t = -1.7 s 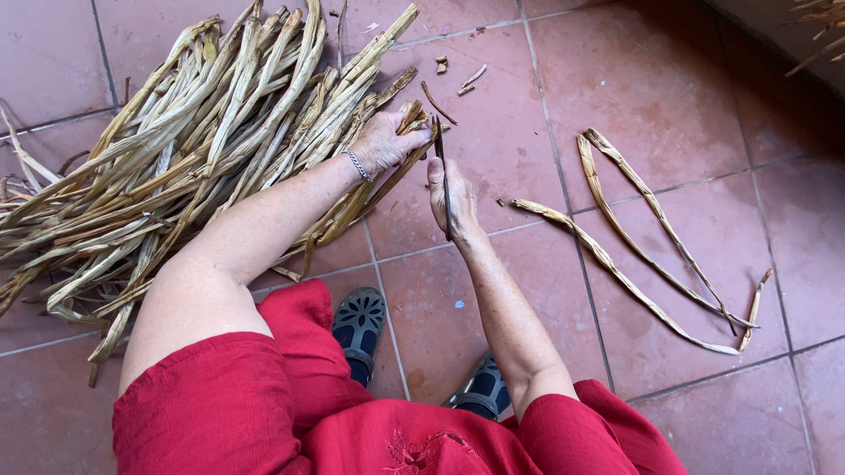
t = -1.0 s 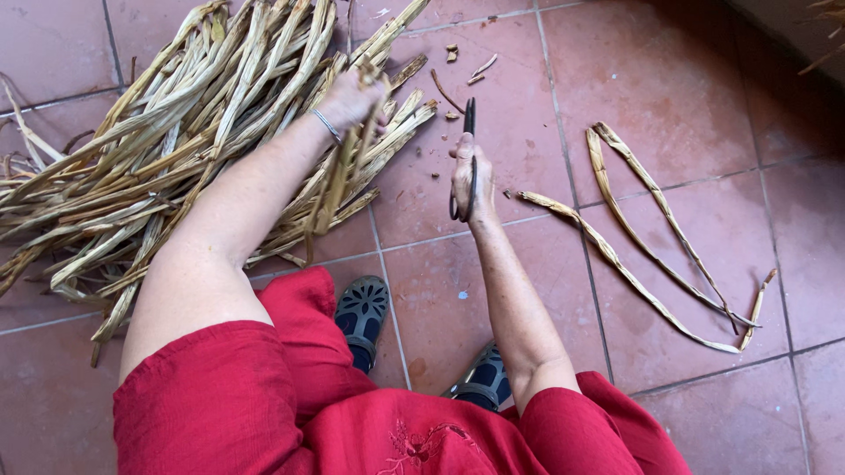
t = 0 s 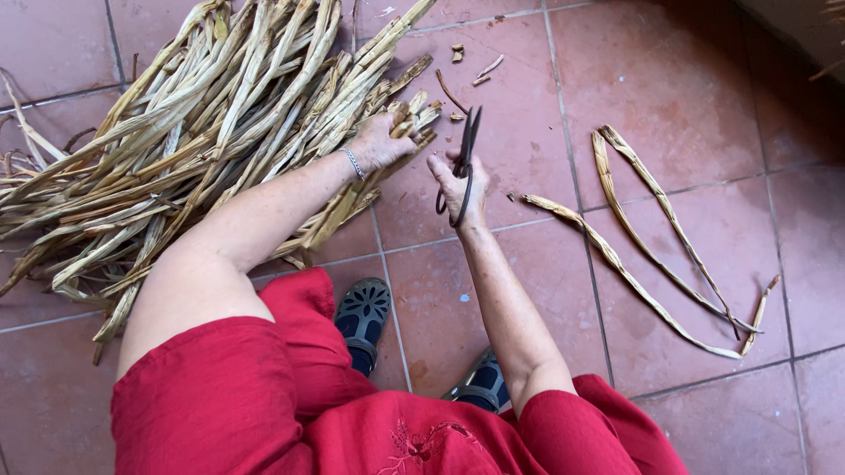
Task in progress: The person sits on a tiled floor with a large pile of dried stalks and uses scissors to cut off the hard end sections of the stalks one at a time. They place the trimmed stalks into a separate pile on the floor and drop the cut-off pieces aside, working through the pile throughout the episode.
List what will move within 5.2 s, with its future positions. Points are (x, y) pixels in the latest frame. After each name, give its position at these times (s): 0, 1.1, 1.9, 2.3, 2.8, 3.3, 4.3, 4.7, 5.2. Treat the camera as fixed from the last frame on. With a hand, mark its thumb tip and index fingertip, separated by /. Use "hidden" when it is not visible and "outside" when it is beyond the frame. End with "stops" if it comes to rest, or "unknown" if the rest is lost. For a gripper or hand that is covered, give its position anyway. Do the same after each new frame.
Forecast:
black metal scissors: (463, 165) (437, 163) (446, 159) (468, 200) (474, 217) stops
small bunch of dried stalks: (357, 189) (361, 182) (365, 186) (357, 170) (379, 178) (393, 178) (360, 206) stops
long dried stalk: hidden hidden hidden hidden hidden hidden (433, 100) (450, 113) (441, 114)
left hand: (425, 144)/(422, 130) (423, 116)/(423, 107) (429, 122)/(430, 117) (435, 82)/(418, 86) (488, 113)/(458, 91) (408, 164)/(408, 160) (392, 71)/(408, 59) (428, 119)/(427, 120) (404, 97)/(399, 100)
right hand: (433, 159)/(449, 154) (428, 145)/(429, 159) (443, 139)/(437, 156) (456, 205)/(474, 181) (401, 154)/(419, 126) (436, 155)/(442, 139) (472, 140)/(470, 132) (481, 130)/(478, 123) (476, 131)/(465, 135)

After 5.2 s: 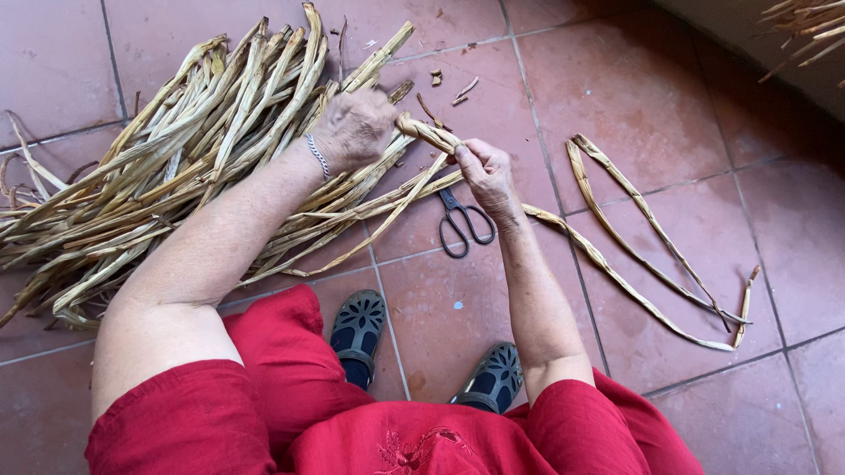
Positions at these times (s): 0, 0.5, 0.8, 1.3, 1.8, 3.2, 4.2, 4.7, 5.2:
long dried stalk: (425, 133) (423, 120) (439, 134) (452, 142) (448, 146) (431, 148) (459, 134) (452, 134) (445, 128)
left hand: (390, 119)/(385, 123) (410, 111)/(404, 93) (420, 125)/(416, 120) (442, 151)/(454, 129) (443, 155)/(452, 141) (416, 146)/(430, 104) (432, 137)/(427, 147) (424, 130)/(425, 129) (426, 125)/(426, 109)
right hand: (459, 147)/(449, 152) (443, 148)/(441, 132) (461, 143)/(454, 146) (471, 136)/(465, 129) (456, 144)/(452, 139) (459, 147)/(453, 132) (492, 130)/(490, 119) (479, 138)/(480, 132) (465, 144)/(468, 136)

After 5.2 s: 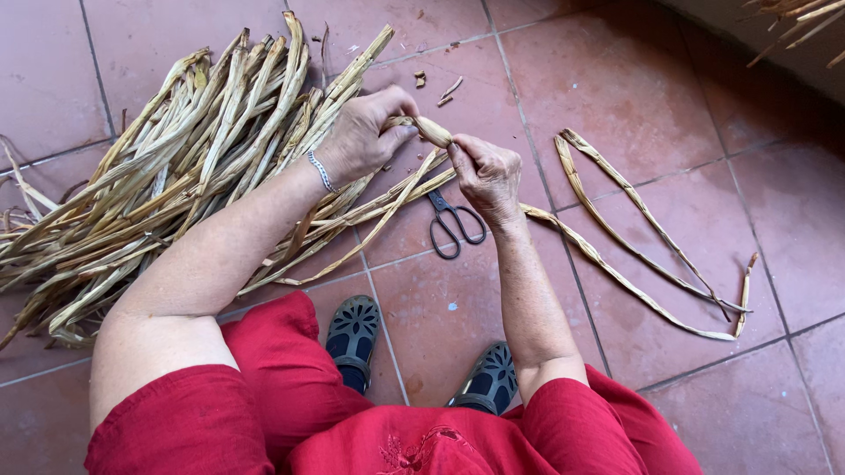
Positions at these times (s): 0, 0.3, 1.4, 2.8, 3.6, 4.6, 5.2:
small bunch of dried stalks: (343, 219) (343, 219) (343, 219) (394, 203) (404, 198) (414, 204) (398, 222)
long dried stalk: (430, 129) (446, 148) (414, 106) (431, 320) (416, 305) (414, 308) (409, 312)
left hand: (411, 128)/(410, 112) (436, 158)/(432, 152) (384, 96)/(396, 93) (403, 213)/(390, 180) (416, 219)/(406, 201) (416, 209)/(414, 213) (406, 204)/(412, 198)
right hand: (452, 144)/(454, 136) (460, 144)/(459, 137) (476, 158)/(484, 128) (468, 185)/(475, 192) (443, 164)/(449, 166) (454, 167)/(454, 167) (464, 177)/(454, 175)

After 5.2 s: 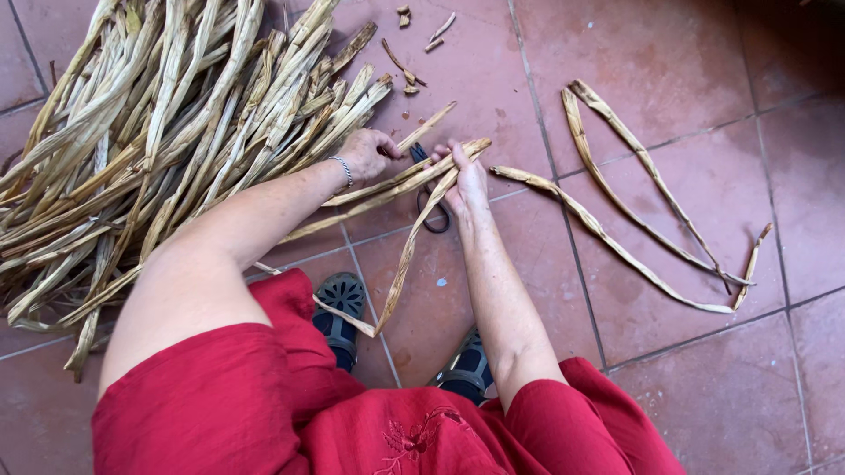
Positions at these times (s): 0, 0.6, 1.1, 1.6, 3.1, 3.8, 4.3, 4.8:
black metal scissors: (430, 189) (430, 189) (430, 189) (430, 189) (468, 188) (451, 119) (467, 110) (511, 95)
small bunch of dried stalks: (383, 191) (446, 135) (500, 117) (459, 47) (281, 118) (312, 140) (316, 149) (303, 148)
long dried stalk: (399, 280) (449, 205) hidden hidden hidden hidden hidden hidden
left hand: (395, 163)/(401, 156) (387, 104)/(391, 121) (497, 175)/(516, 178) outside outside (380, 17)/(384, 10) (387, 46)/(389, 42) (376, 74)/(377, 84)
right hand: (457, 133)/(446, 131) (617, 62)/(598, 54) (725, 69)/(701, 52) (660, 88)/(636, 86) (461, 192)/(471, 164) (475, 137)/(438, 79) (477, 98)/(444, 94) (513, 80)/(492, 65)

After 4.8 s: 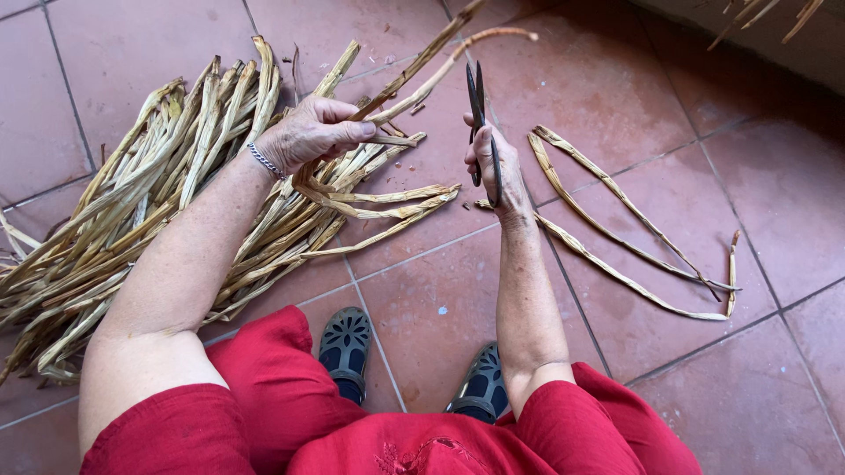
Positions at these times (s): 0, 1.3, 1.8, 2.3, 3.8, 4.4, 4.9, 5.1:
black metal scissors: (481, 132) (487, 137) (429, 251) stops
small bunch of dried stalks: (312, 189) (299, 187) (352, 153) (422, 107) (609, 217) stops
long pale dried stalk: (350, 248) (350, 248) (350, 248) (350, 248) (353, 244) (363, 184) (393, 160) (397, 153)
left hand: (370, 130)/(372, 139) (342, 113)/(346, 120) unknown
right hand: (484, 126)/(467, 120) (477, 139)/(472, 137) (434, 254)/(429, 244) (392, 157)/(417, 113) (422, 265)/(430, 244) (451, 180)/(452, 139) (447, 178)/(440, 165) (431, 186)/(425, 180)

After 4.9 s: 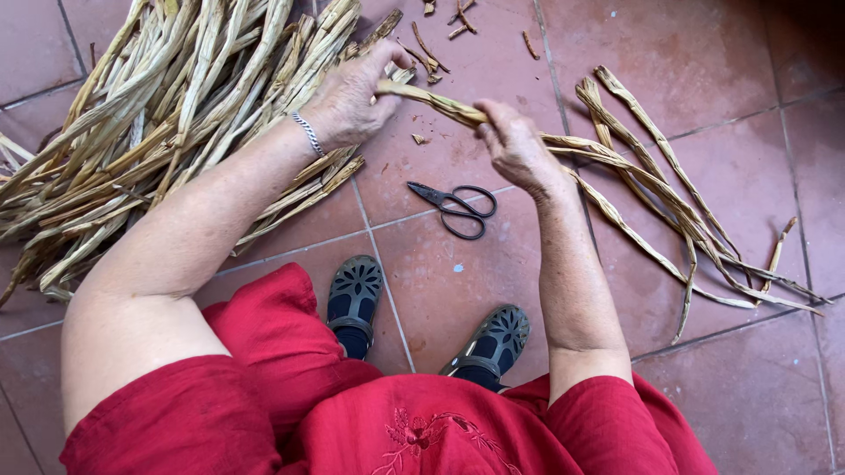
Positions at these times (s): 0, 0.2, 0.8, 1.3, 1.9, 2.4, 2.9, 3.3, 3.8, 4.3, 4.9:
long pale dried stalk: (422, 96) (428, 89) (414, 91) (440, 117) (436, 107) (426, 95) (449, 110) (448, 115) (435, 99) (425, 101) (433, 53)
left hand: (392, 98)/(400, 71) (385, 60)/(391, 52) (397, 86)/(389, 82) (412, 125)/(410, 133) (408, 106)/(405, 109) (408, 78)/(402, 57) (437, 122)/(441, 101) (447, 127)/(449, 101) (434, 94)/(435, 92) (388, 118)/(391, 110) (389, 14)/(402, 1)
right hand: (480, 124)/(474, 106) (461, 131)/(455, 122) (449, 129)/(446, 117) (462, 108)/(459, 103) (462, 100)/(457, 95) (448, 113)/(440, 114) (466, 104)/(461, 100) (457, 108)/(454, 103) (453, 104)/(446, 102) (534, 105)/(552, 51) (460, 104)/(450, 99)

